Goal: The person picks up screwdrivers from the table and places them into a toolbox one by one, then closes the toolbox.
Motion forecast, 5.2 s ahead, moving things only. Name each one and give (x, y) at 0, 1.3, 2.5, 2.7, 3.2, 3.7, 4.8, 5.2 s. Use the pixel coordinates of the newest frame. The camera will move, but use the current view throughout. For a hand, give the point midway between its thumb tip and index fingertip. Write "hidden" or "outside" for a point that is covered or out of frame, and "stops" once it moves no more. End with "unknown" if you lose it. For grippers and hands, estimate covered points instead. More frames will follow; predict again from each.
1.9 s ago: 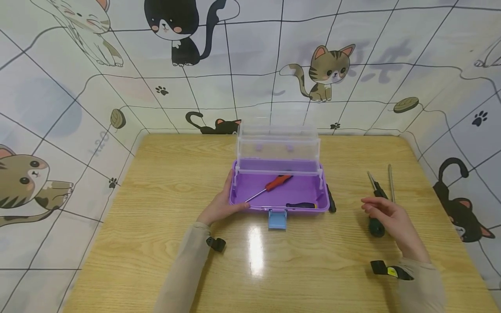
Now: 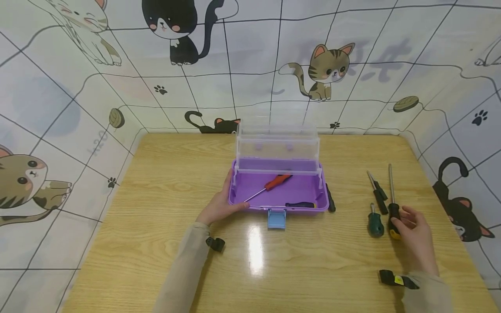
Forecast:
long screwdriver with black and yellow handle: (394, 206) (399, 204) (396, 197) (395, 195) (395, 190) (391, 188) (374, 185) (366, 187)
right hand: (403, 212) (404, 212) (405, 207) (404, 205) (403, 202) (400, 201) (386, 198) (379, 200)

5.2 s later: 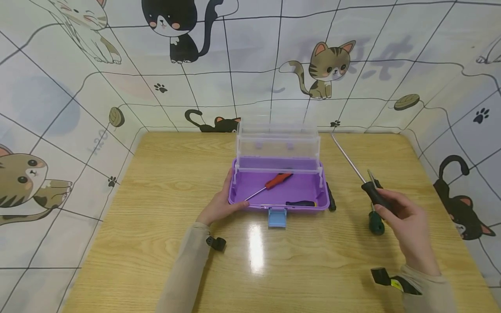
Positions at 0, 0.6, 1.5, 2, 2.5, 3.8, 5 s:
long screwdriver with black and yellow handle: (367, 185) (353, 190) (338, 196) (329, 201) (325, 198) (294, 191) (283, 191)
right hand: (380, 198) (367, 202) (354, 206) (344, 209) (340, 205) (310, 194) (299, 192)

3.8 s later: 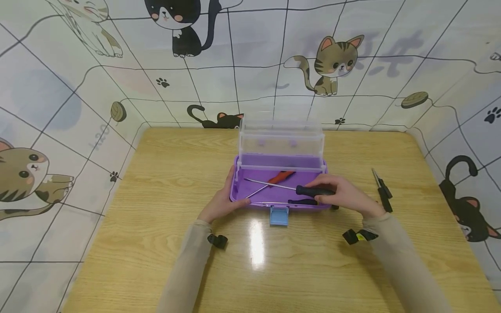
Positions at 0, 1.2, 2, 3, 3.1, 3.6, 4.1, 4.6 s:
long screwdriver with black and yellow handle: (297, 190) (286, 190) (288, 191) stops
right hand: (314, 193) (302, 191) (303, 193) (307, 190) (308, 191) (314, 192) (326, 189) (337, 187)

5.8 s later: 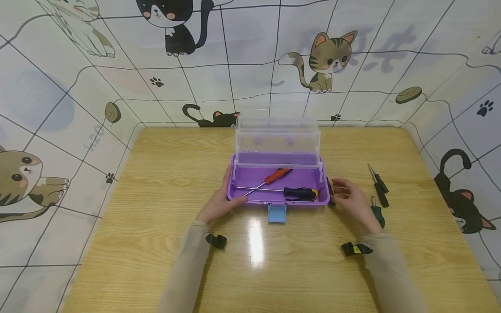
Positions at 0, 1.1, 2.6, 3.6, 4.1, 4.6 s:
slim black-handled screwdriver: (330, 187) (334, 184) (345, 175) (342, 170) (331, 171) (323, 165)
right hand: (335, 188) (343, 190) (354, 184) (354, 181) (344, 179) (338, 173)

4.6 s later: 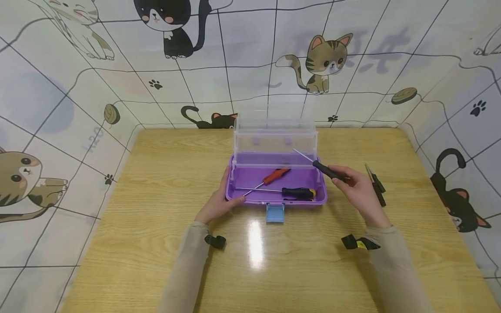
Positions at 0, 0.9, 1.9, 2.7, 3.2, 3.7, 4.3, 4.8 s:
slim black-handled screwdriver: (319, 165) (305, 164) (290, 162) (280, 159) stops
right hand: (334, 173) (322, 169) (305, 162) (296, 158) (294, 156) (304, 156) (316, 158) (326, 159)

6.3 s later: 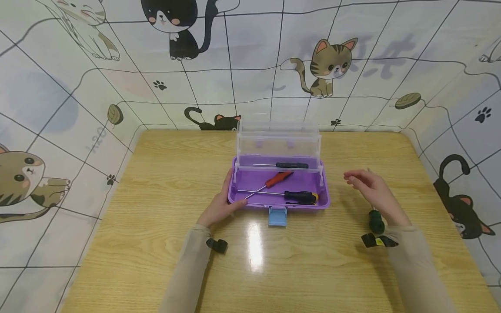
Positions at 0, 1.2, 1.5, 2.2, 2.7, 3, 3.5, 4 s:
stubby green screwdriver: (376, 218) (376, 218) (376, 218) (376, 218) (376, 218) (375, 216) (375, 215) (367, 209)
right hand: (351, 175) (369, 190) (373, 195) (380, 208) (383, 213) (381, 215) (378, 215) (371, 209)

